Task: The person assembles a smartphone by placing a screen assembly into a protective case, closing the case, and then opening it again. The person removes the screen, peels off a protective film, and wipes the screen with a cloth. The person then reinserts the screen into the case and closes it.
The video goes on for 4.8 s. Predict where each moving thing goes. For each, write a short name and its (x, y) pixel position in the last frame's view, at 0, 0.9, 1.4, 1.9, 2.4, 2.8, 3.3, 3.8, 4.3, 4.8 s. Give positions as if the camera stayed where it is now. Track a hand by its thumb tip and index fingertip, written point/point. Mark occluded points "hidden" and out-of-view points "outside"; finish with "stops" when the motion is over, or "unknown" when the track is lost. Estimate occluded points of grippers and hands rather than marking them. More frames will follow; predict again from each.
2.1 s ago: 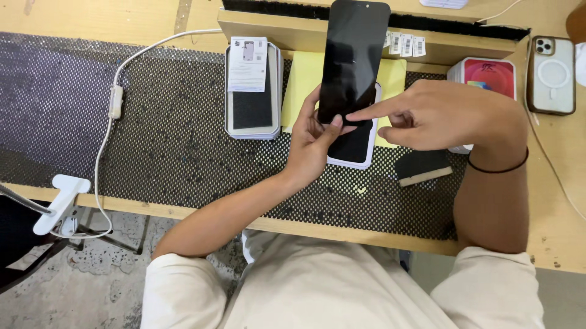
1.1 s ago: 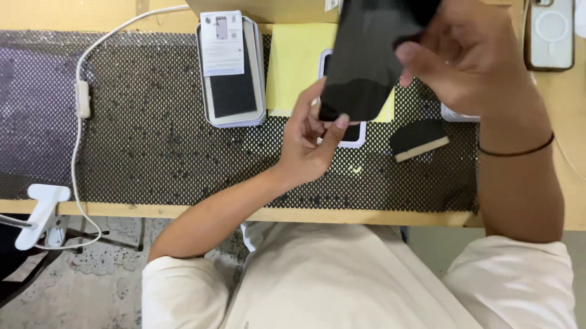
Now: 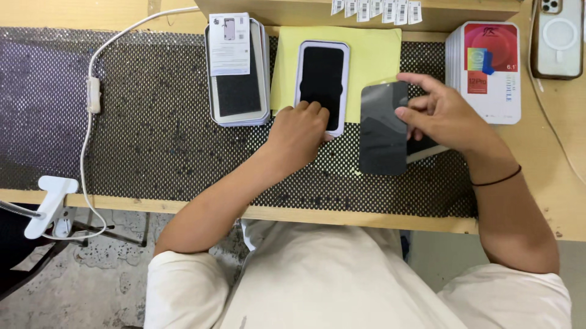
black phone screen assembly: (384, 129) (362, 135) (357, 137) stops
white tray with black foam lining: (321, 88) (305, 76) (303, 74) stops
black squeegee with pale felt edge: (424, 149) (424, 149) (424, 149) (424, 149) (424, 149) (415, 142) (411, 142) (373, 161) (367, 170) (359, 169)
left hand: (331, 138)/(318, 125) (304, 129)/(300, 112) (319, 125)/(317, 108) (355, 157)/(354, 123) (353, 158)/(353, 123) (354, 140)/(352, 116) (357, 99)/(346, 100) (357, 93)/(354, 93) (362, 90)/(362, 88) (356, 90)/(360, 85)
right hand: (398, 113)/(396, 77) (380, 123)/(377, 91) (375, 125)/(372, 91) (371, 128)/(375, 90) (368, 133)/(372, 108) (414, 155)/(408, 125) (422, 152)/(406, 129) (377, 177)/(363, 174) (378, 187)/(360, 182) (378, 187)/(357, 177)

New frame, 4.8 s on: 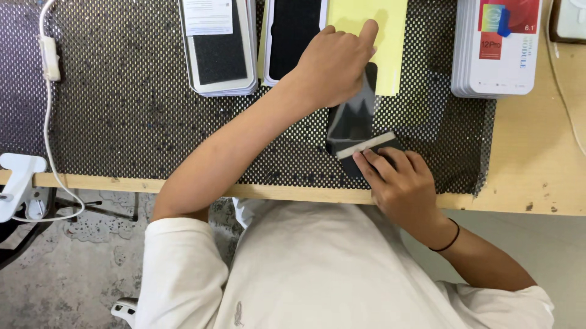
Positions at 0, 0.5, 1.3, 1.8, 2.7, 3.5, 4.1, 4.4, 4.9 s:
black squeegee with pale felt edge: (369, 154) (355, 154) (344, 101) (345, 68) (339, 97) (347, 129) (340, 138) (364, 145) (403, 105)
left hand: (358, 54)/(362, 48) (368, 51)/(367, 37) (313, 65)/(334, 57) (310, 68)/(328, 61) (311, 81)/(339, 60) (313, 79)/(338, 65) (317, 76)/(339, 65) (321, 75)/(340, 64) (338, 73)/(345, 59)
right hand: (378, 165)/(356, 154) (370, 164)/(349, 154) (360, 111)/(345, 93) (368, 65)/(350, 56) (333, 100)/(343, 75) (334, 135)/(338, 116) (325, 143)/(330, 133) (354, 158)/(351, 148) (384, 102)/(397, 99)

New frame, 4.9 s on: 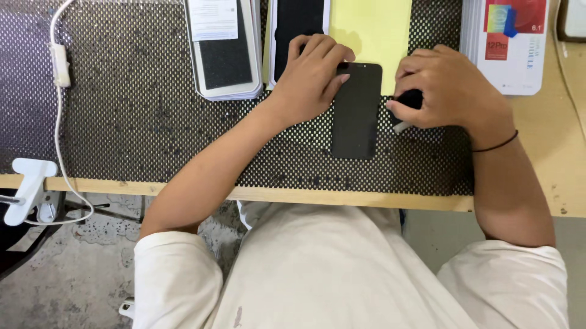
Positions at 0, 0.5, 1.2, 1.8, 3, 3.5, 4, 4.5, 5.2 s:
black phone screen assembly: (356, 111) (364, 108) (378, 60) (371, 69) (361, 69) (357, 62) stops
black squeegee with pale felt edge: (408, 107) (432, 92) stops
left hand: (343, 75)/(349, 62) (350, 59)/(341, 48) (359, 81)/(384, 64) (386, 117)/(377, 54) (364, 112)/(354, 56) (371, 102)/(352, 55) (368, 103)/(353, 55) (368, 103)/(353, 54) (357, 108)/(348, 53)
right hand: (389, 103)/(402, 101) (382, 107)/(387, 111) (420, 72)/(422, 50) (396, 104)/(409, 60) (376, 123)/(384, 95) (370, 118)/(378, 94) (371, 114)/(380, 94) (372, 112)/(380, 96) (386, 108)/(382, 91)

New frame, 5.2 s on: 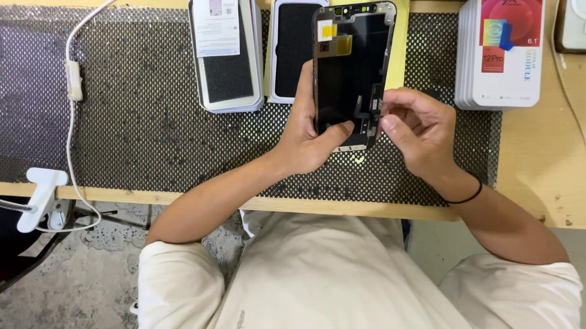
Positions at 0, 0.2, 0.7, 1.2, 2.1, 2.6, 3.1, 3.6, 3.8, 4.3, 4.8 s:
left hand: (352, 118)/(342, 65) (355, 113)/(345, 66) (368, 117)/(346, 69) (365, 112)/(345, 65) (354, 112)/(344, 61) (361, 110)/(347, 61) (356, 115)/(343, 58) (365, 113)/(338, 51) (370, 115)/(337, 49) (367, 109)/(330, 48) (370, 114)/(337, 52)
right hand: (382, 118)/(378, 101) (386, 114)/(381, 100) (371, 127)/(383, 98) (370, 118)/(378, 99) (374, 119)/(384, 93) (374, 119)/(385, 92) (373, 115)/(381, 92) (373, 115)/(384, 91) (373, 118)/(379, 91) (377, 112)/(377, 114) (396, 112)/(388, 122)

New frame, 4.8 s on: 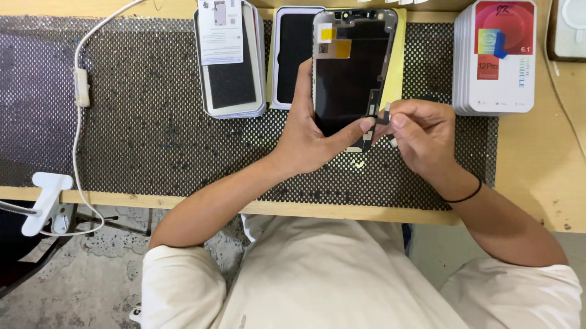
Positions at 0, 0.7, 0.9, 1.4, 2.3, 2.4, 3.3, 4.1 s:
black phone screen assembly: (351, 80) (362, 89) (361, 88) (361, 87) (340, 73) (341, 74) (355, 77) (360, 78)
white barcode sticker: outside outside outside outside outside outside (354, 82) (354, 80)
left hand: (369, 119)/(337, 60) (367, 128)/(348, 65) (365, 126)/(349, 65) (356, 116)/(347, 68) (357, 101)/(341, 52) (357, 101)/(342, 53) (361, 110)/(349, 61) (360, 113)/(347, 67)
right hand: (394, 117)/(386, 127) (374, 123)/(391, 123) (374, 124)/(391, 122) (380, 121)/(392, 115) (409, 8)/outside outside (345, 82)/(363, 61) (339, 88)/(360, 35)

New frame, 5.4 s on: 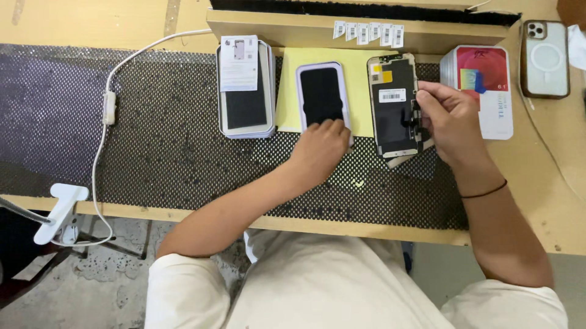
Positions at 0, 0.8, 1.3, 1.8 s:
black phone screen assembly: (395, 105) (345, 117) (340, 116) (336, 118)
white tray with black foam lining: (323, 103) (341, 116) (340, 116) (337, 119)
white barcode sticker: (392, 95) (343, 109) (335, 108) (330, 111)
left hand: (351, 153)/(340, 137) (333, 130)/(331, 100) (328, 129)/(320, 107) (274, 71)/(246, 71)
right hand: (418, 93)/(410, 85) (362, 115)/(367, 95) (355, 120)/(353, 111) (346, 143)/(349, 114)

